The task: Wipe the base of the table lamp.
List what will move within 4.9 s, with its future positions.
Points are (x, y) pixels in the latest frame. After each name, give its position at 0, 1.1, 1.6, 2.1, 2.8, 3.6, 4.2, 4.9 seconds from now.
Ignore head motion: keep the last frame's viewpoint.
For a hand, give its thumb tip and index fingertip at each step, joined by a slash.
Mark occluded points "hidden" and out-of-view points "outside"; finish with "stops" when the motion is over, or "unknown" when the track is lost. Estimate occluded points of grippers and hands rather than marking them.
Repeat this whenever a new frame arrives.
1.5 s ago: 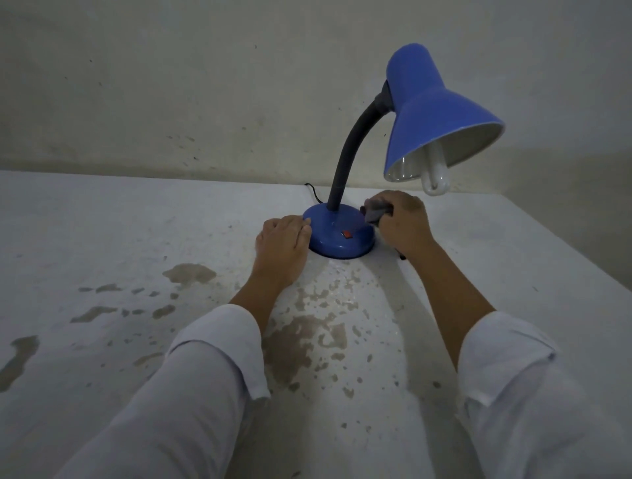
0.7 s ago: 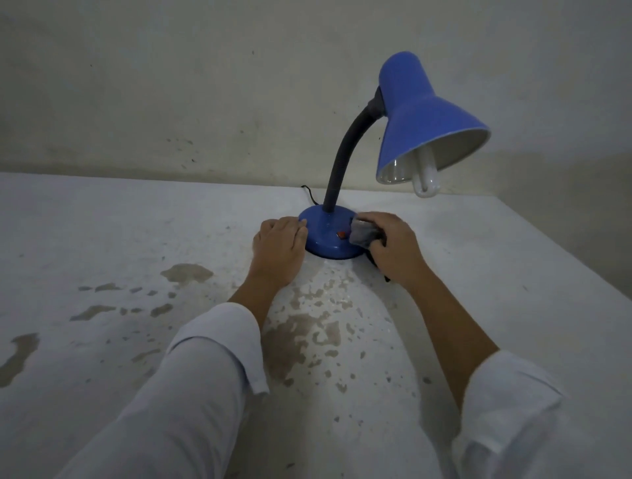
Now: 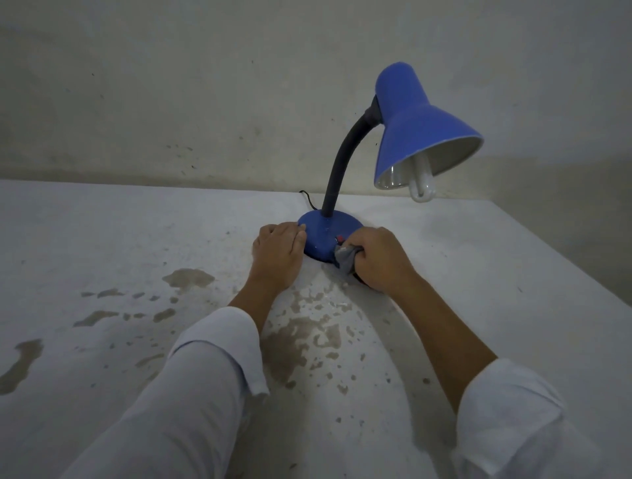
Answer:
grey and purple cloth: (347, 257) (305, 252) (346, 224) (303, 219) (303, 214) (310, 228) (318, 250) (333, 242)
left hand: (299, 229)/(299, 227) (306, 222)/(282, 212) (347, 228)/(353, 215) (308, 220)/(304, 222) (302, 215)/(295, 213) (308, 232)/(319, 230) (324, 237)/(328, 233) (332, 245)/(335, 250)
right hand: (355, 248)/(344, 246) (345, 240)/(336, 232) (354, 250)/(355, 235) (354, 248)/(355, 229) stops

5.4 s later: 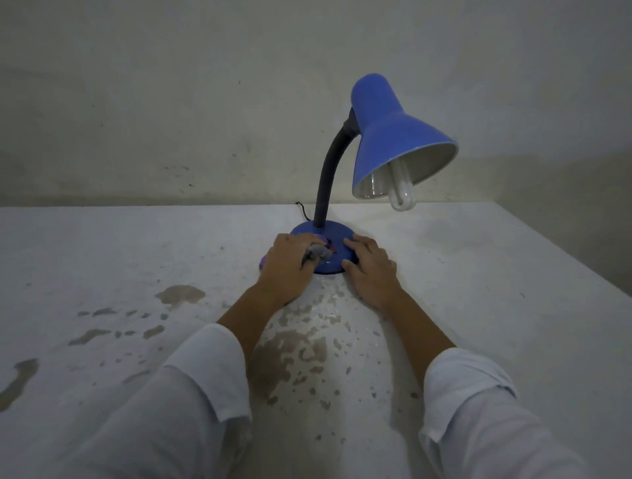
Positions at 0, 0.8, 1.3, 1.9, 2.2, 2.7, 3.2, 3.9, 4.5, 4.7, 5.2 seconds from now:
grey and purple cloth: (315, 254) (316, 247) (283, 229) (289, 246) (303, 269) (326, 300) (349, 289) (354, 273) (355, 272) (345, 273) (376, 258)
left hand: (316, 256)/(326, 253) (323, 252)/(328, 243) (284, 215)/(286, 202) (294, 238)/(282, 238) (305, 264)/(301, 260) (336, 273)/(321, 264) (283, 276)/(298, 262) (282, 244)/(297, 243) (291, 254)/(295, 241) (292, 255)/(295, 239) (299, 250)/(295, 251)
right hand: (344, 259)/(347, 238) (344, 259)/(346, 238) (344, 259)/(346, 238) (344, 258)/(345, 238) (344, 259)/(346, 239) (350, 263)/(342, 275) (338, 269)/(345, 245) (349, 278)/(344, 259) (351, 275)/(343, 260) (342, 276)/(333, 259) (377, 260)/(375, 247)

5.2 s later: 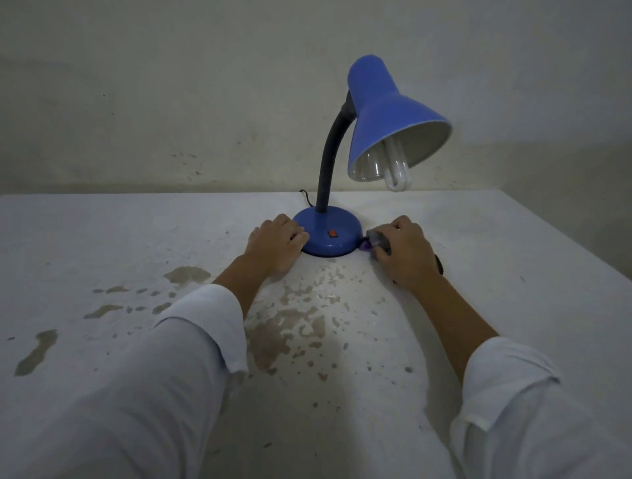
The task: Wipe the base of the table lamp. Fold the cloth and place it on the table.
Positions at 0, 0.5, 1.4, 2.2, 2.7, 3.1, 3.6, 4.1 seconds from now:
grey and purple cloth: (377, 242) (369, 228) (368, 280) (267, 271) (194, 264) (177, 266) (185, 265) (179, 268)
left hand: (302, 234)/(298, 235) (313, 242)/(302, 226) (326, 246)/(326, 242) (260, 226)/(276, 245) (161, 246)/(161, 234) (151, 228)/(171, 231) (168, 252)/(154, 235) (170, 252)/(177, 246)
right hand: (378, 244)/(377, 232) (372, 226)/(370, 222) (359, 249)/(357, 238) (282, 258)/(278, 240) (223, 247)/(239, 235) (197, 245)/(218, 222) (209, 247)/(219, 227) (221, 255)/(212, 238)

